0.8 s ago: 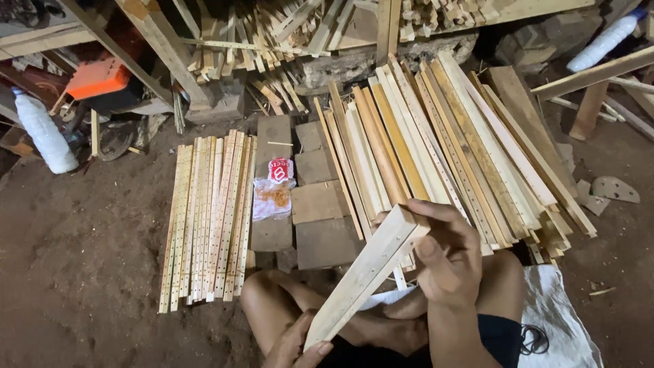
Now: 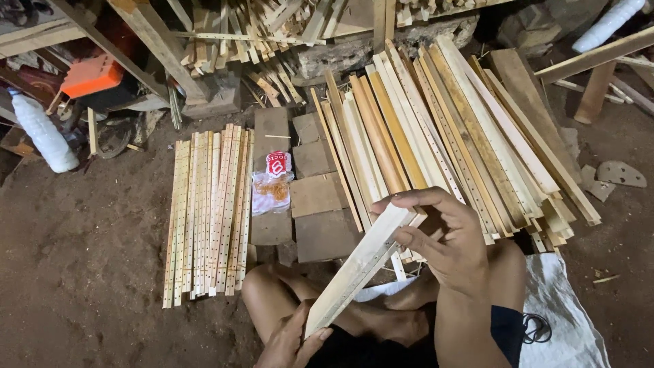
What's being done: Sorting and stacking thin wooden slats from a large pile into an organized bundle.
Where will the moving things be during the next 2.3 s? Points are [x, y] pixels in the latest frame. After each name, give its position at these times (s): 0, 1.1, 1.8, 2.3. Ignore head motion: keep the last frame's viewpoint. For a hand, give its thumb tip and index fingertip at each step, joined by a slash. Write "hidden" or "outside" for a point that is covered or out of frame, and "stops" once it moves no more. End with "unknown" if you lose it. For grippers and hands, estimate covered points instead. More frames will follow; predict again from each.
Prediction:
small bunch of pale wooden slats with drilled holes: [360, 268] [343, 279] [288, 279] [273, 266]
left hand: [327, 332]/[323, 308] [334, 357]/[318, 317] [293, 308]/[284, 299] [278, 288]/[274, 285]
right hand: [394, 237]/[398, 204] [371, 245]/[369, 220] [275, 211]/[275, 205] [263, 186]/[264, 182]

